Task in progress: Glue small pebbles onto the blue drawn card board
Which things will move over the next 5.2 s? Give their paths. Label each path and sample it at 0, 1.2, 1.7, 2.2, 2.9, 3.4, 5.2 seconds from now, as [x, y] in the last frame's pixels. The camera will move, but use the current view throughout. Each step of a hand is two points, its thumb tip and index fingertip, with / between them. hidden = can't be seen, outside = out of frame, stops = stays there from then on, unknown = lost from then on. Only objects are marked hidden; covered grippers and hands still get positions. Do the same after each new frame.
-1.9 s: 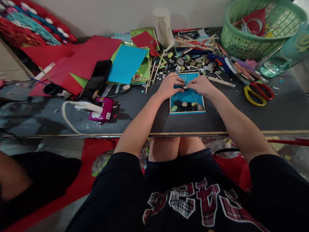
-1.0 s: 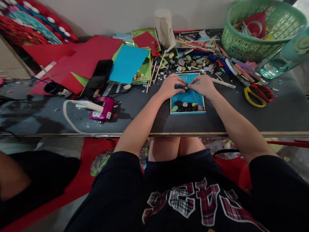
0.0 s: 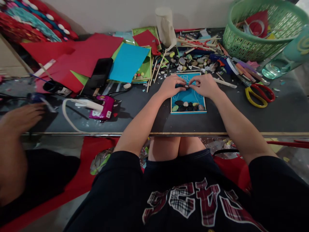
white tape roll: [232, 66] [232, 66] [232, 66] [232, 66] [232, 66] [232, 66] [236, 58]
right hand: [190, 86]/[188, 85] [190, 86]/[189, 87] [190, 87]/[190, 88] [190, 87]/[189, 87] [191, 87]/[190, 87] [192, 87]/[190, 87] [234, 64]/[232, 64]

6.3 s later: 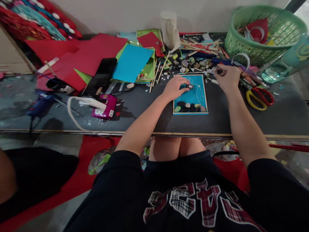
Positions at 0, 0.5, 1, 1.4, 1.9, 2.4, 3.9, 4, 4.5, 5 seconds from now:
black oval pebble: [190, 86] [191, 79] [190, 79] [190, 81] [190, 81] [190, 81] stops
white tape roll: [240, 62] [236, 67] stops
left hand: [190, 89]/[190, 86] [192, 84]/[189, 77] [191, 84]/[189, 79] [191, 84]/[189, 80] [192, 85]/[189, 80] [193, 86]/[190, 81] [195, 92]/[191, 82] stops
right hand: [214, 74]/[213, 67] [193, 81]/[188, 75] [189, 83]/[191, 79] [187, 86]/[192, 80] [187, 86]/[192, 80] [188, 86]/[192, 81] [192, 85]/[190, 84] [192, 85]/[190, 84] [193, 85]/[190, 84] [190, 87]/[189, 85]

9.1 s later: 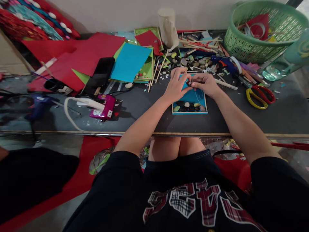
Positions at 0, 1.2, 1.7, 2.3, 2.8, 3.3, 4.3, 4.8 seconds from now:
black oval pebble: [190, 82] [190, 82] [190, 83] [190, 83] [190, 83] [190, 83] [194, 76] [182, 93]
left hand: [194, 90]/[189, 81] [194, 90]/[189, 80] [193, 86]/[188, 81] [193, 85]/[186, 83] [195, 89]/[186, 86] [193, 86]/[187, 83] [180, 71]/[181, 70] [176, 70]/[176, 63]
right hand: [189, 86]/[189, 82] [189, 86]/[189, 80] [188, 85]/[190, 81] [188, 87]/[189, 82] [188, 89]/[188, 83] [188, 86]/[189, 80] [195, 75]/[189, 73] [178, 95]/[177, 93]

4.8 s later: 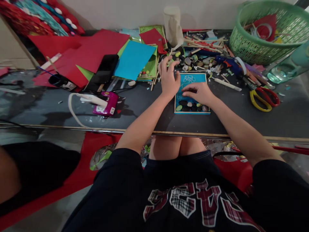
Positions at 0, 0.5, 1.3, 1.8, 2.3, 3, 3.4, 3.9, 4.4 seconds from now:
black oval pebble: [185, 93] [183, 99] stops
white tape roll: [240, 65] [240, 65] [240, 65] [240, 65] [240, 65] [238, 67] [204, 63] [193, 74] [195, 81]
left hand: [180, 69]/[180, 63] [183, 70]/[180, 69] [184, 72]/[181, 72] [173, 67]/[175, 63] [155, 60]/[158, 61] [174, 69]/[178, 67] [191, 84]/[190, 59] [189, 84]/[191, 62] [191, 87]/[194, 70]
right hand: [181, 94]/[180, 93] [180, 100]/[179, 97] [183, 100]/[182, 100] [179, 92]/[179, 93] [186, 74]/[183, 73] [234, 66]/[243, 74] [203, 71]/[205, 74] [194, 81]/[189, 78] [192, 89]/[187, 81]

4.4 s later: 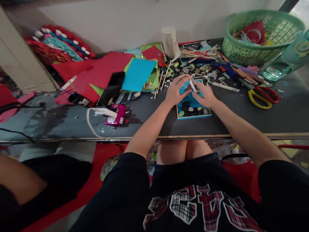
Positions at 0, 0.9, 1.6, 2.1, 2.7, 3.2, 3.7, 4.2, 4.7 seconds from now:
white tape roll: [193, 86] [196, 86] [198, 90] [201, 88] [234, 69] stops
left hand: [190, 92]/[192, 77] [190, 87]/[194, 81] [193, 90]/[193, 89] [191, 89]/[194, 89] [178, 77]/[179, 79] [173, 75]/[170, 69] [162, 74]/[163, 71] [164, 73]/[165, 71] [168, 74]/[169, 72]
right hand: [191, 94]/[187, 87] [193, 87]/[193, 93] [194, 90]/[200, 94] [197, 87]/[202, 91] [200, 83]/[196, 78] [205, 72]/[201, 70] [181, 71]/[187, 73] [175, 73]/[176, 73] [175, 71]/[175, 71]

